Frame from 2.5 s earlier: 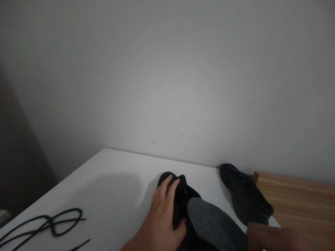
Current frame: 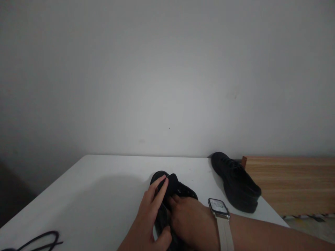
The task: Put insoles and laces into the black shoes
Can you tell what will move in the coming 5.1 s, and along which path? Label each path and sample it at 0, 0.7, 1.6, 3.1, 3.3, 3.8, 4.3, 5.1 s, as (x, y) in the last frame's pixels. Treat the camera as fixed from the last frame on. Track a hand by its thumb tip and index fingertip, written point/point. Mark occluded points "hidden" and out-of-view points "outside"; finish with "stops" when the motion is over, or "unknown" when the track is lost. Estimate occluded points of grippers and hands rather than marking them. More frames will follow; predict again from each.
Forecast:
black shoe: (170, 208) (166, 207) (161, 211) (161, 211) (161, 205) stops
black shoelace: (42, 241) (42, 241) (42, 241) (111, 208) (121, 217) (126, 199) (148, 189) (170, 187)
left hand: (159, 227)/(168, 182) (161, 224)/(169, 182) (146, 211)/(157, 192) (115, 204)/(121, 207) (146, 192)/(152, 196) (141, 157)/(144, 161) (47, 124)/(29, 111) (139, 191)/(142, 195)
right hand: (175, 231)/(174, 223) (166, 226)/(160, 210) (174, 217)/(162, 209) (153, 219)/(145, 211) (142, 199)/(149, 195) (170, 156)/(175, 161) (244, 136)/(249, 133) (177, 188)/(173, 194)

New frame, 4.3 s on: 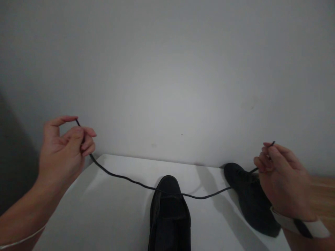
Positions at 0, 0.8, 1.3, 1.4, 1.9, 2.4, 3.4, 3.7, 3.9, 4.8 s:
black shoelace: (167, 192) (182, 189) (167, 185) (167, 185) (167, 185) (168, 185) hidden hidden hidden (183, 192)
left hand: (89, 126)/(78, 115) (153, 194)/(156, 199) (149, 198)/(156, 201) (149, 198)/(156, 201) (151, 200)/(156, 199) (152, 196)/(160, 196) (163, 201)/(165, 201) (159, 193)/(163, 200) (163, 190)/(168, 192) (167, 187)/(165, 188)
right hand: (266, 149)/(272, 146) (190, 196)/(186, 202) (189, 200)/(182, 202) (188, 202)/(182, 203) (190, 201)/(182, 201) (189, 202)/(182, 199) (184, 203)/(175, 203) (182, 196)/(173, 199) (179, 196)/(169, 191) (183, 181)/(178, 182)

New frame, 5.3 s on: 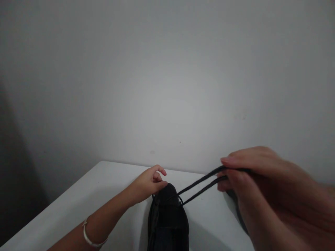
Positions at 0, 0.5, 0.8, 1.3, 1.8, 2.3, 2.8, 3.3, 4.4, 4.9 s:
black shoelace: (196, 188) (194, 175) (194, 166) (218, 147) (192, 198) (170, 203) (171, 199) (168, 202) stops
left hand: (169, 183)/(166, 177) (178, 196)/(175, 200) (169, 171)/(176, 188) (197, 160)/(200, 166) (169, 141)/(171, 146) (165, 201)/(163, 204) (165, 196)/(161, 199) (163, 202)/(165, 194) (148, 193)/(138, 202) (142, 194)/(142, 205)

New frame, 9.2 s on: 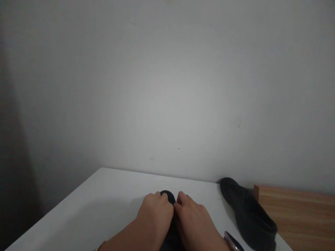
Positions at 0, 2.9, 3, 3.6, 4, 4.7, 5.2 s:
black shoelace: hidden (168, 212) (168, 212) (179, 226) (172, 210) (169, 216) (169, 214)
right hand: (181, 214)/(172, 217) (185, 238)/(185, 249) (186, 235)/(186, 245) (177, 235)/(178, 240) (210, 183)/(204, 177) (219, 192)/(213, 181) (203, 203)/(199, 205)

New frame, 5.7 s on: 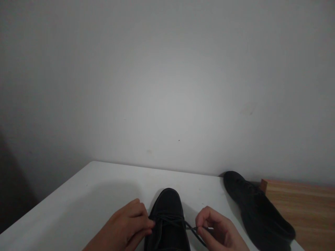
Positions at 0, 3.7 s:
right hand: (195, 226)/(199, 232) (192, 235)/(189, 240)

